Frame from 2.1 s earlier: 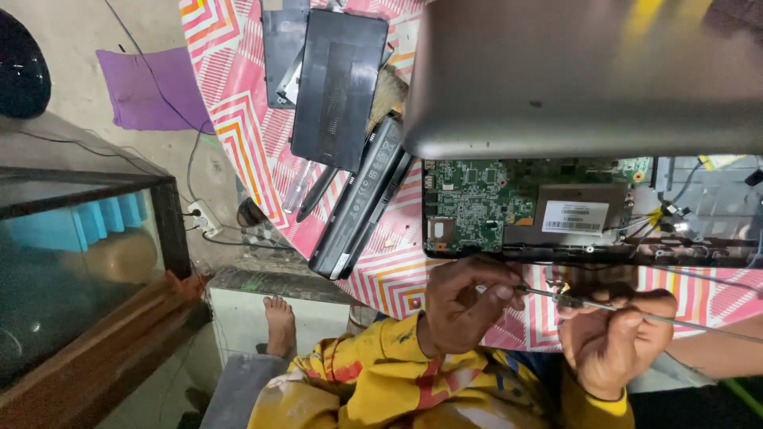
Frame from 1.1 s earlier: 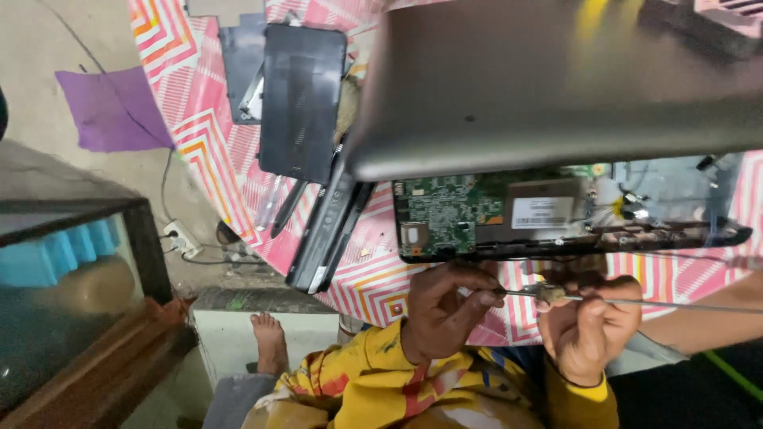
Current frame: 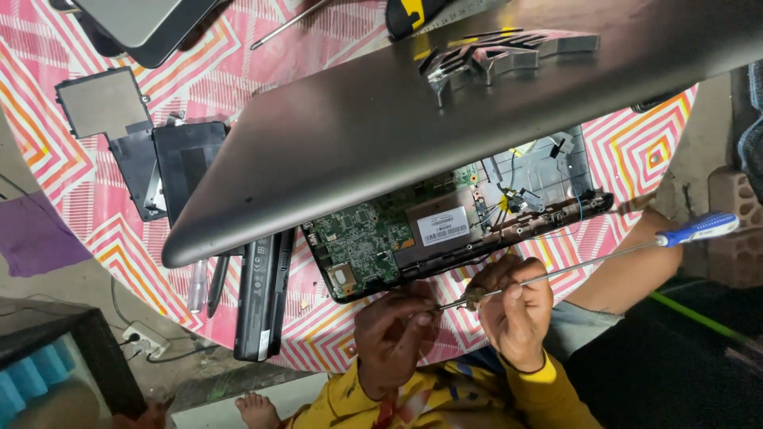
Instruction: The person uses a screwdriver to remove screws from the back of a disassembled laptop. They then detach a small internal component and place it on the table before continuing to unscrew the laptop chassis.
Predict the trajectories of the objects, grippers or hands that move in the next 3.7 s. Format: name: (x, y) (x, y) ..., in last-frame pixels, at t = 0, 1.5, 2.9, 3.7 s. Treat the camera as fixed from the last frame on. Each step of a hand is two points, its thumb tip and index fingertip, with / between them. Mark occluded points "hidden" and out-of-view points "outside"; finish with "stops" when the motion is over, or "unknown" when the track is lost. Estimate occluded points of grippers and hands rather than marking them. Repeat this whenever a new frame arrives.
long screwdriver with blue handle: (596, 261) (657, 248) (681, 233) (706, 292)
small metal hinge piece: (473, 298) (476, 305) (474, 305) (464, 316)
left hand: (423, 312)/(429, 306) (428, 328)/(436, 313) (455, 327)/(443, 314) (449, 325)/(445, 320)

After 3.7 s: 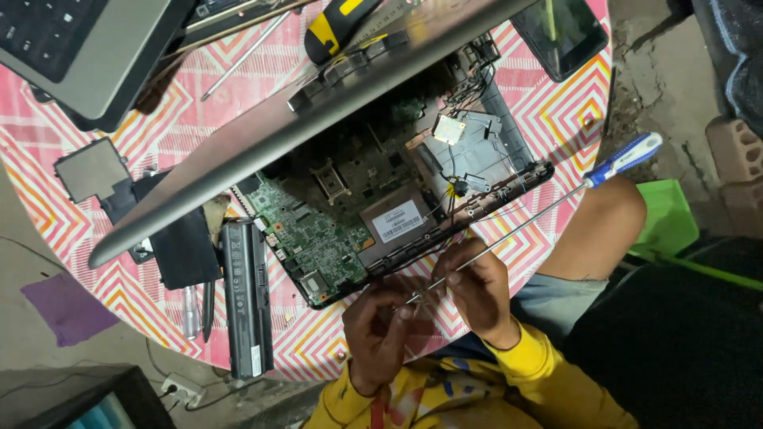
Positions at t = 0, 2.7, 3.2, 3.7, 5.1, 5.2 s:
long screwdriver with blue handle: (536, 216) (452, 255) stops
small metal hinge piece: (417, 297) hidden hidden (341, 309) hidden hidden
right hand: (451, 271)/(447, 271) (614, 131)/(619, 119) (600, 130)/(608, 110) (595, 124)/(603, 125) (529, 144)/(537, 147) (536, 145)/(539, 146)

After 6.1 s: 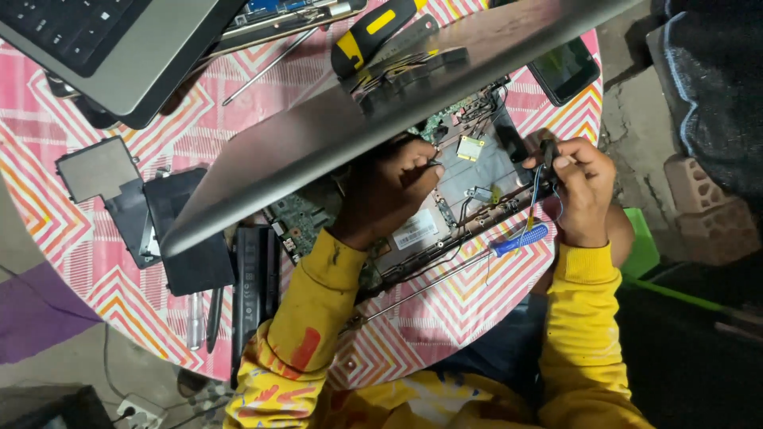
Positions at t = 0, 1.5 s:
small dark bracket component: (546, 153) (526, 154)

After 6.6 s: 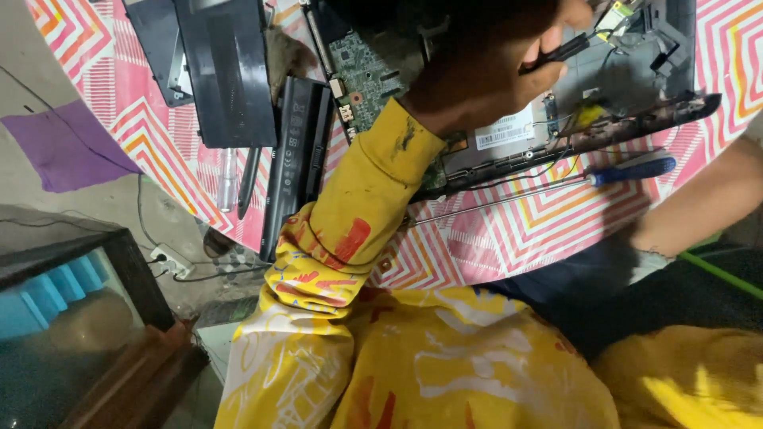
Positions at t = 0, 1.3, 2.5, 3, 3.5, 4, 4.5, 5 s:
small dark bracket component: hidden (636, 60) (644, 73) (619, 79) (647, 89) (651, 106) (584, 143) (481, 163)
narrow black plastic bar component: (560, 52) (563, 62) (577, 56) (570, 73) (586, 66) (581, 79) (504, 137) (426, 155)
left hand: (558, 69)/(580, 30) (572, 79)/(586, 49) (574, 67)/(588, 50) (554, 89)/(577, 33) (570, 73)/(577, 64) (588, 93)/(596, 77) (394, 139)/(198, 31) (306, 55)/outside
right hand: (715, 344)/(691, 328) (644, 66)/(653, 48) (648, 85)/(668, 63) (635, 94)/(666, 77) (647, 100)/(666, 83) (629, 86)/(644, 92) (542, 138)/(558, 135) (454, 150)/(464, 150)

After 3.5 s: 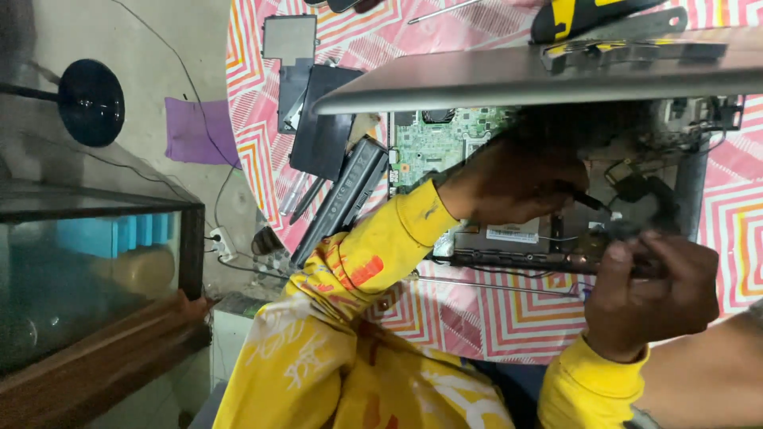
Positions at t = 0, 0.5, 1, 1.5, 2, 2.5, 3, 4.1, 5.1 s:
opened laptop with grey lid: (560, 74) (560, 74) (560, 74) (570, 79) (562, 66) outside (430, 51) stops
small dark bracket component: (632, 232) (633, 246) (573, 258) (485, 245) (478, 234) (483, 243) (502, 262) (550, 270) (566, 274)
narrow black plastic bar component: (584, 199) (571, 206) (510, 232) (445, 224) (443, 215) (440, 205) (456, 223) (506, 242) (520, 237)
left hand: (570, 200)/(578, 195) (571, 217)/(587, 209) (382, 191)/(312, 124) (357, 141)/(361, 100) (337, 38)/(358, 31) outside (354, 110)/(331, 29) (490, 101)/(467, 89) (460, 217)/(457, 170)
right hand: (629, 240)/(649, 232) (617, 225)/(629, 233) (540, 242)/(554, 244) (467, 228)/(475, 231) (466, 213)/(466, 222) (465, 221)/(473, 223) (481, 240)/(488, 248) (537, 261)/(540, 266) (547, 265)/(560, 260)

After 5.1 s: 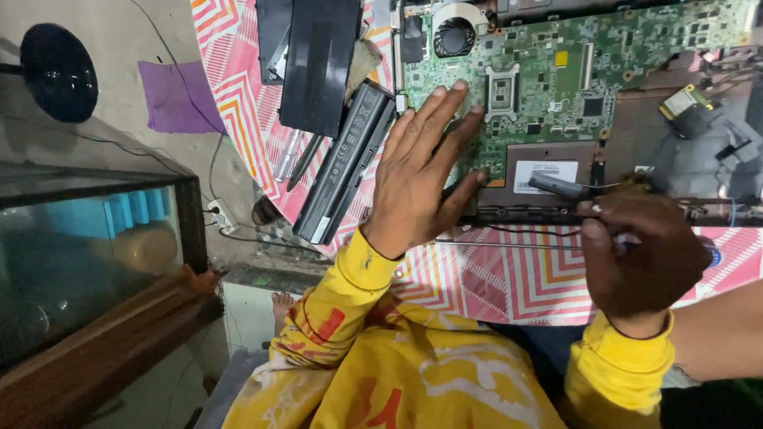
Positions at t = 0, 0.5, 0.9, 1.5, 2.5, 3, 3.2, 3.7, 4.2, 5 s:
small dark bracket component: (614, 226) outside outside outside outside outside outside outside outside outside
narrow black plastic bar component: (557, 186) (731, 159) (752, 185) (726, 184) (716, 194) (714, 195) (713, 193) (712, 196) (717, 190) (762, 232)
left hand: (482, 168)/(480, 110) (485, 169)/(482, 113) (485, 160)/(483, 115) (484, 150)/(485, 114) stops
right hand: (591, 217)/(607, 210) outside outside outside outside outside outside outside outside outside

